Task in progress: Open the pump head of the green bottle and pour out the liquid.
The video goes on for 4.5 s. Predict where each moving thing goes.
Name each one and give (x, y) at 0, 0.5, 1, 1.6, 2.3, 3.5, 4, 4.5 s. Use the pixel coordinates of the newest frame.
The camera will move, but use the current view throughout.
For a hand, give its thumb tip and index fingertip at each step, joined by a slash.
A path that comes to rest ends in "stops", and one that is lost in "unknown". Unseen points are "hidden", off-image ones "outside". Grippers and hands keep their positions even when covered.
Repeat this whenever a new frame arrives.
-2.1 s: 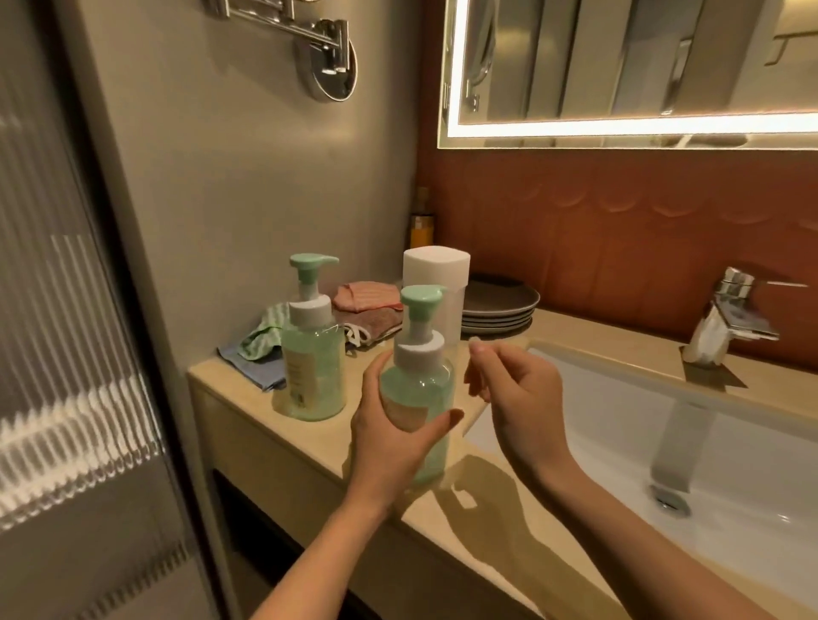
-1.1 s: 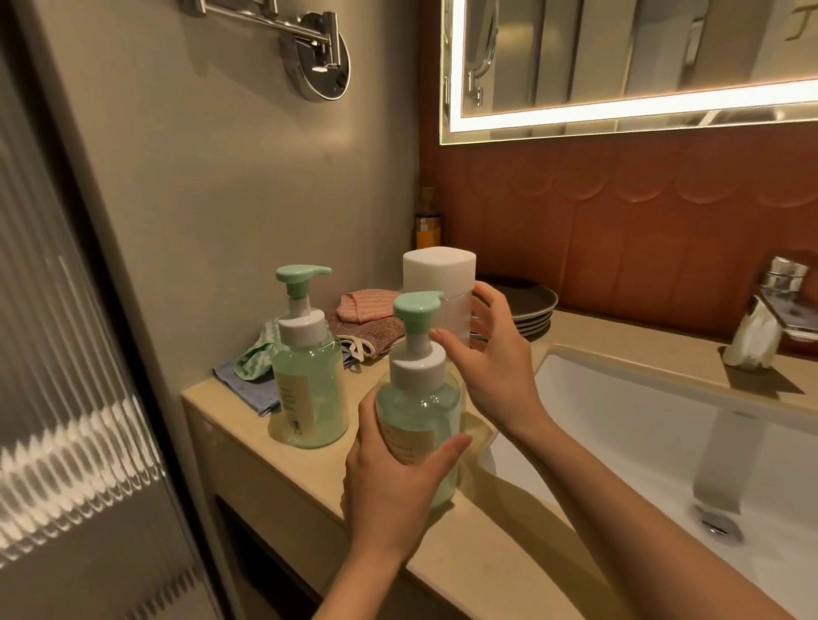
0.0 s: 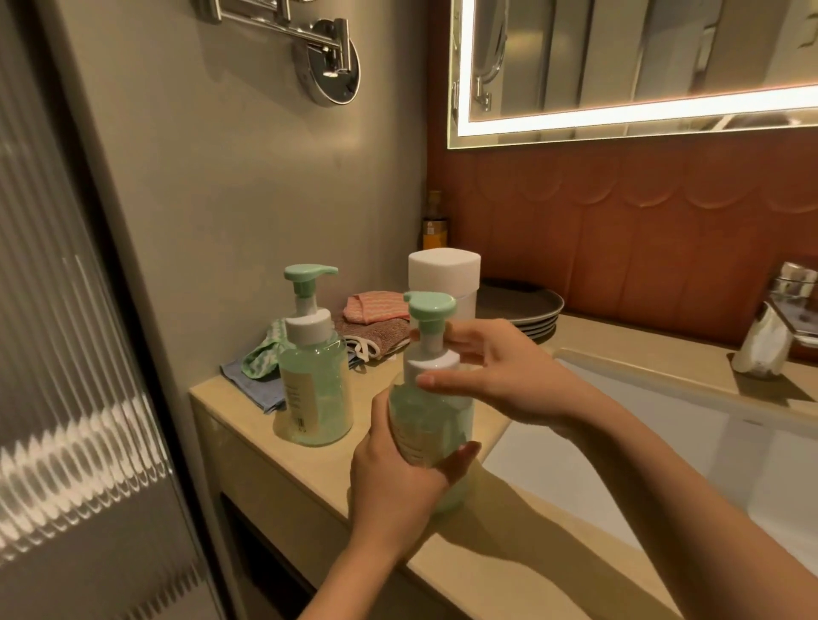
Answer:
green bottle with label: (432, 441) (438, 446) (437, 451) (438, 451) (440, 451) (444, 455) (448, 453) (449, 447)
green and white pump head: (432, 341) (438, 343) (434, 345) (438, 345) (441, 347) (449, 339) (556, 275) (635, 277)
left hand: (485, 449)/(422, 386) (484, 458)/(423, 397) (486, 459)/(423, 389) (488, 460)/(420, 387) (495, 460)/(422, 392) (497, 470)/(432, 386) (490, 472)/(430, 393) (496, 474)/(424, 389)
right hand: (408, 381)/(401, 346) (404, 386)/(428, 310) (378, 389)/(421, 314) (375, 386)/(424, 262) (406, 375)/(422, 255) (439, 288)/(420, 258) (598, 220)/(570, 206) (679, 262)/(661, 270)

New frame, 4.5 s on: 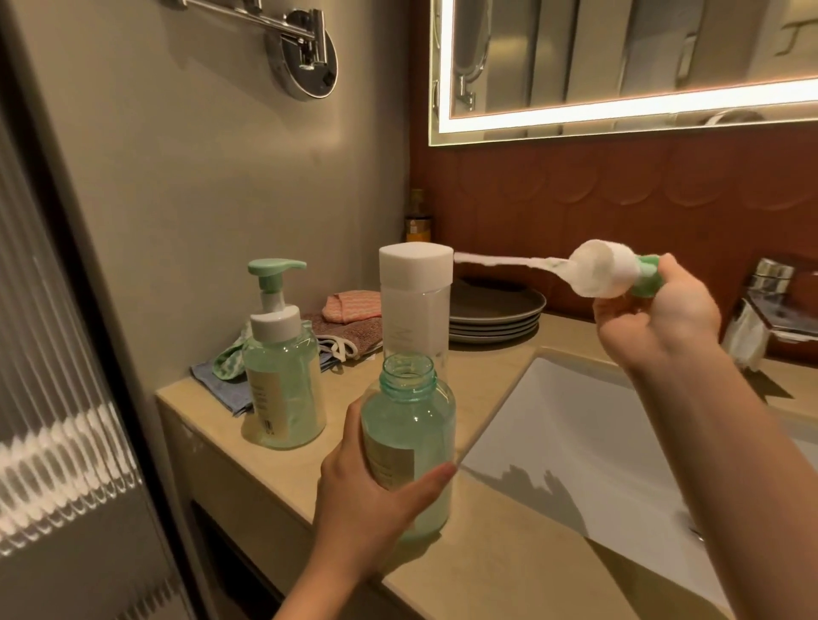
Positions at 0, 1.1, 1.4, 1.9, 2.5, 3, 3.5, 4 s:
green bottle with label: (409, 447) (381, 435) (369, 429) (386, 411) (406, 419) stops
green bottle with label: (285, 390) (285, 390) (285, 390) (285, 390) (285, 390) (290, 390) (346, 515) (482, 480)
green and white pump head: (608, 270) (467, 359) (467, 350) stops
green and white pump head: (274, 303) (274, 303) (274, 303) (274, 303) (274, 303) (279, 304) (337, 377) (501, 380)
left hand: (463, 475)/(393, 388) (459, 477)/(390, 380) (457, 467)/(376, 374) (446, 452)/(351, 363) (376, 386)/(274, 345) (327, 375)/(254, 333) (447, 569)/(341, 413) (561, 478)/(445, 396)
right hand: (654, 255)/(637, 264) (465, 355)/(480, 360) (457, 361)/(497, 346) (471, 257)/(488, 211) (412, 320)/(386, 264) (400, 347)/(369, 309) (490, 315)/(469, 312) (466, 289)/(517, 289)

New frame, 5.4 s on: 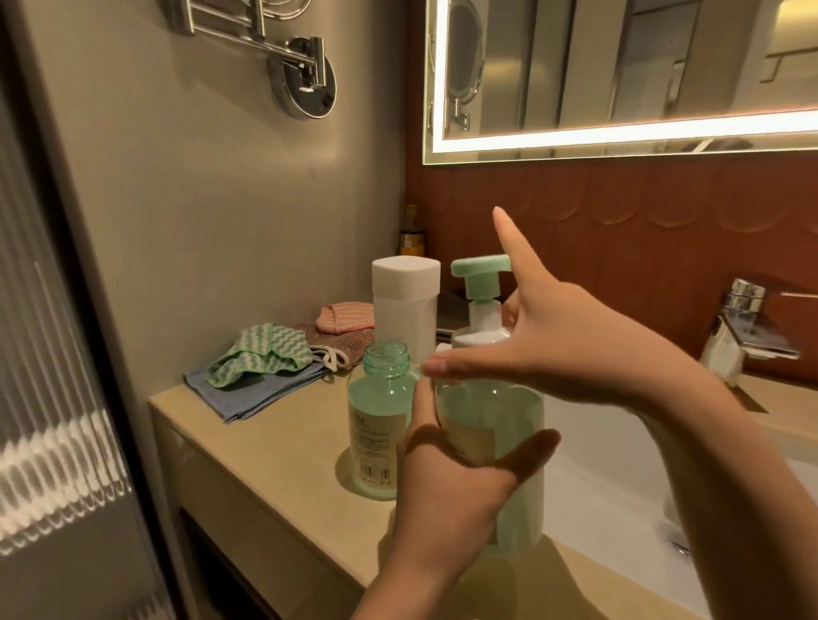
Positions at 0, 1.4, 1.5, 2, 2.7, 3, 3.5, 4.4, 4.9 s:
green bottle with label: (492, 458) (453, 481) (453, 481) (454, 483) (453, 483) (454, 480) (453, 474) stops
green and white pump head: (484, 316) (459, 372) (458, 370) (460, 376) (460, 372) (462, 352) (518, 282) (581, 272) (584, 270)
left hand: (587, 446)/(475, 339) (520, 500)/(455, 403) (519, 504)/(457, 408) (527, 505)/(454, 412) (523, 502)/(449, 413) (529, 505)/(453, 409) (523, 504)/(451, 401) stops
right hand: (422, 364)/(493, 191) (419, 416)/(418, 316) (430, 412)/(424, 307) (424, 340)/(440, 310) (406, 312)/(452, 306) (440, 281)/(424, 263) (548, 193)/(515, 196) (646, 240)/(621, 248) (625, 272)/(609, 273)

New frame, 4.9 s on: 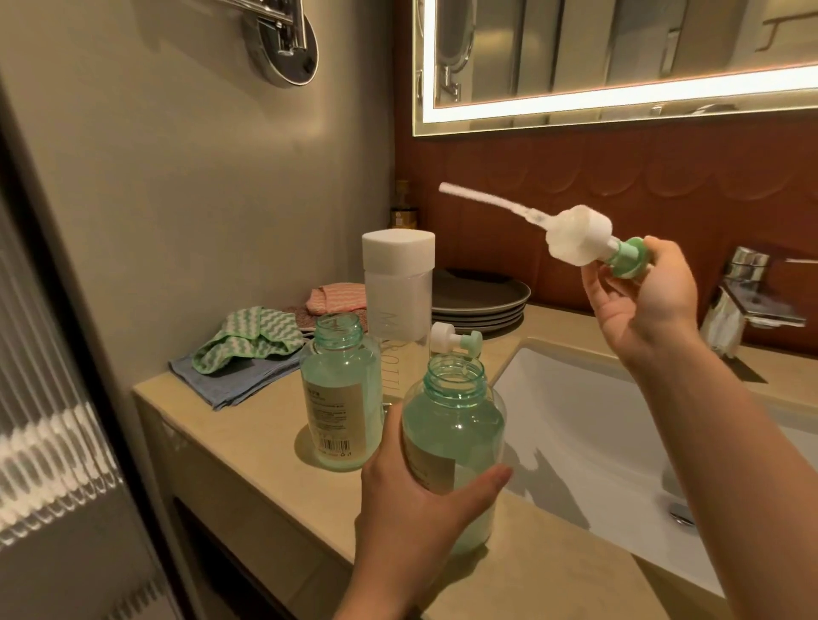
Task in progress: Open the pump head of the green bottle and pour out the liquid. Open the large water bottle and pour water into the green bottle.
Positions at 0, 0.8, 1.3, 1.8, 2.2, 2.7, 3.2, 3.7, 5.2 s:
green bottle with label: (454, 453) (453, 450) (451, 450) (449, 449) (428, 438) (410, 432) (407, 419) (412, 443) (412, 443)
green and white pump head: (587, 239) (475, 334) (456, 348) (436, 363) hidden hidden hidden hidden hidden
large frosted clear water bottle: (399, 325) (399, 325) (399, 325) (399, 325) (399, 325) (399, 317) (503, 311) (584, 480) (576, 523)
white water bottle cap: (399, 251) (399, 251) (399, 251) (399, 251) (399, 251) (399, 251) (525, 182) (611, 297) (591, 339)
left hand: (528, 484)/(453, 385) (529, 483)/(447, 386) (517, 482)/(431, 381) (515, 469)/(421, 383) (491, 441)/(389, 382) (477, 446)/(373, 400) (456, 452)/(371, 391) (447, 496)/(372, 410) (679, 551)/(561, 408)
right hand: (630, 240)/(612, 242) (507, 329)/(499, 330) unknown

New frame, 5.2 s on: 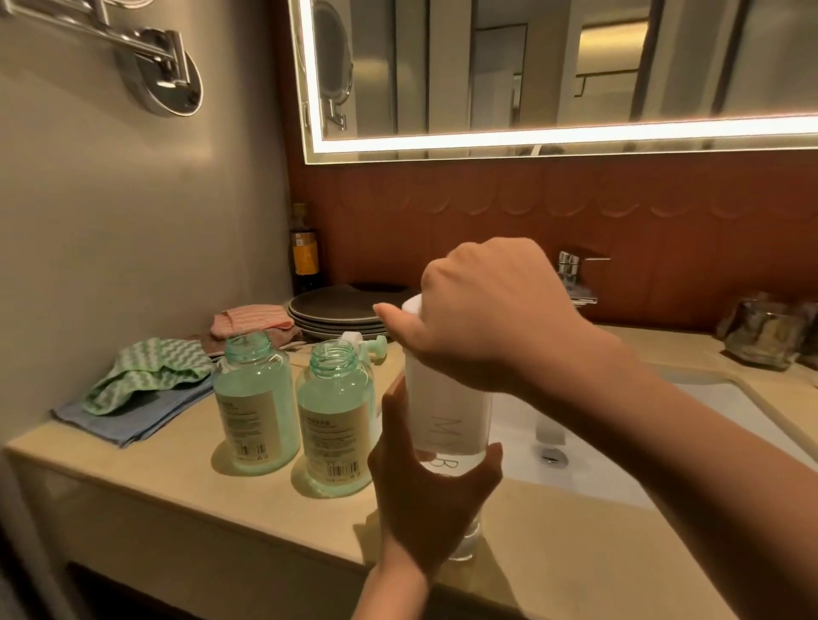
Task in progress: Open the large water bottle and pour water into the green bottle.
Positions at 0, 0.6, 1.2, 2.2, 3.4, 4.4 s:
white water bottle cap: (441, 320) (449, 326) (447, 323) (446, 321) (449, 316) (551, 527)
left hand: (510, 446)/(433, 370) (506, 466)/(431, 375) (506, 463)/(428, 365) stops
right hand: (360, 292)/(454, 324) (396, 323)/(382, 289) (393, 341)/(399, 309) (418, 332)/(352, 284) (429, 321)/(378, 267) (525, 570)/(504, 469)

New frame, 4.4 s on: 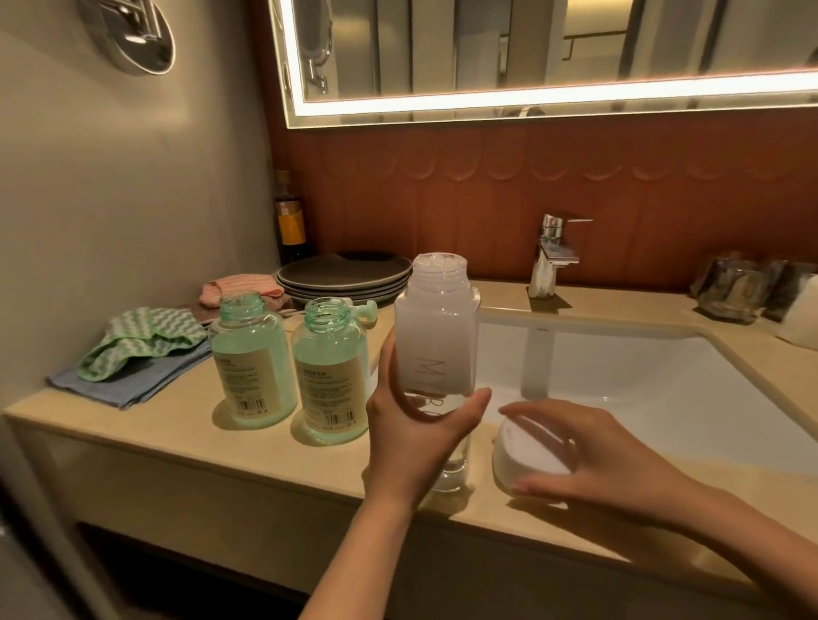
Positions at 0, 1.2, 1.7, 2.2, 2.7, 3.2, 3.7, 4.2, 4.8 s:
green bottle with label: (332, 373) (333, 364) (372, 381) (381, 387) stops
large frosted clear water bottle: (437, 373) (429, 328) (419, 234) (419, 272) (417, 286) stops
left hand: (490, 400)/(416, 323) (393, 379)/(283, 329) (419, 406)/(368, 358) (418, 416)/(370, 369) (417, 420)/(371, 375) (418, 420)/(373, 372) (418, 420)/(372, 374) (419, 419)/(373, 376) (421, 432)/(370, 364)
right hand: (507, 490)/(489, 410) (376, 364)/(437, 248) (390, 269)/(416, 172) (412, 318)/(404, 230) (415, 332)/(399, 256) (415, 319)/(395, 244) (422, 315)/(393, 247) stops

